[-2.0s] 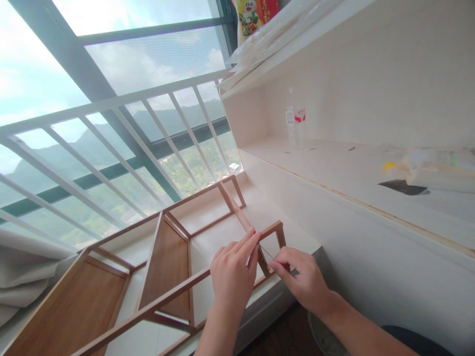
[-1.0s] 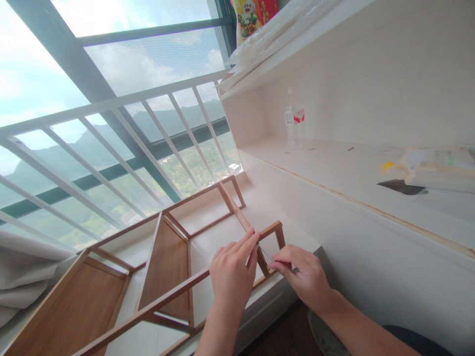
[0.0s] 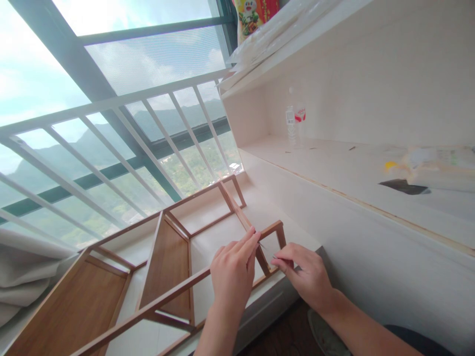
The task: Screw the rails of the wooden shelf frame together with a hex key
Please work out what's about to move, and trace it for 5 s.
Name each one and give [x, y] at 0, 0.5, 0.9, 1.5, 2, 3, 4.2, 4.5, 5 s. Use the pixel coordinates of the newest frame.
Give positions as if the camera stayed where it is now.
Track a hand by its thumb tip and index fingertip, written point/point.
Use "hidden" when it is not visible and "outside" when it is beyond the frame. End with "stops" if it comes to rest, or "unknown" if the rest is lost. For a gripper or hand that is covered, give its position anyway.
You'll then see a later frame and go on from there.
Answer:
small metal hex key: [273, 257] [272, 255] [271, 259] [267, 255] [263, 256] [269, 263] stops
right hand: [273, 262]/[276, 264] [273, 263]/[275, 264] [270, 265]/[271, 266] [266, 260]/[267, 256] [262, 269]/[259, 268] [266, 267]/[275, 278] [263, 266]/[274, 278] [263, 262]/[272, 274] [264, 271]/[266, 276]

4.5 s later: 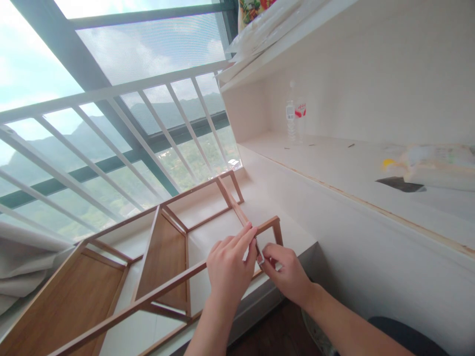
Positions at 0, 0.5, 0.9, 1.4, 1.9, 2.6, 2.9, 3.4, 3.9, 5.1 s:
right hand: [259, 257]/[266, 268] [259, 265]/[261, 270] [263, 263]/[267, 272] [265, 263]/[267, 271] [264, 264]/[265, 272] [266, 260]/[268, 273] [269, 261]/[269, 275] [269, 260]/[272, 274] [272, 259]/[271, 272] [275, 255]/[274, 266]

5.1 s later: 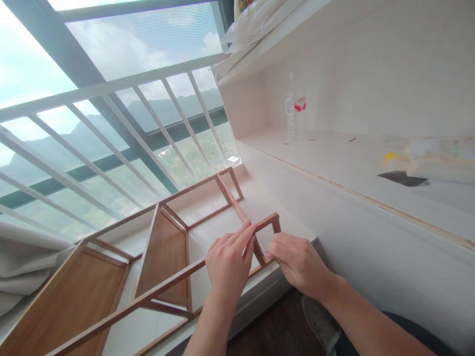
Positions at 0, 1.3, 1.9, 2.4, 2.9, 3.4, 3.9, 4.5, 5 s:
right hand: [274, 252]/[272, 263] [267, 256]/[266, 258] [266, 257]/[264, 264] [264, 256]/[267, 271] [262, 259]/[266, 268] [262, 261]/[261, 264] [265, 258]/[263, 263] stops

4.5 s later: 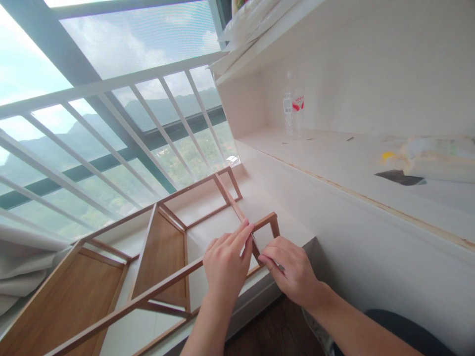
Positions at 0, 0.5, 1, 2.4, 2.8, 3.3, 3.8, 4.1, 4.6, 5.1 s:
small metal hex key: [264, 257] [264, 257] [264, 256] [265, 253] [265, 251] [266, 253] [264, 251] [264, 250] [267, 243] [265, 245]
right hand: [264, 257]/[261, 262] [265, 258]/[263, 263] [264, 258]/[263, 266] [266, 252]/[267, 261] [265, 252]/[269, 258] [264, 253]/[277, 261] [261, 254]/[271, 268] [264, 250]/[270, 263] [268, 248]/[271, 258] [267, 250]/[270, 259]

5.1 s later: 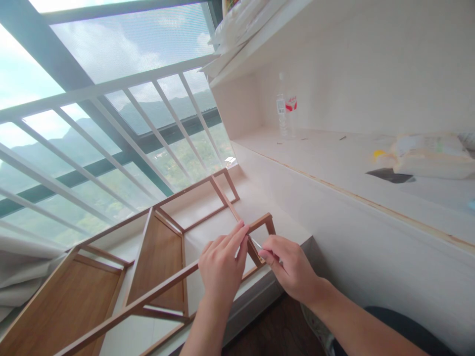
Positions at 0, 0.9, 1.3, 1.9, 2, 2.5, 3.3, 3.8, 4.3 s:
right hand: [262, 251]/[265, 261] [259, 253]/[260, 261] [260, 251]/[258, 258] [264, 248]/[259, 250] [264, 247]/[262, 253] [260, 248]/[257, 266] [261, 251]/[266, 263] [259, 254]/[262, 265] [259, 256]/[263, 269]

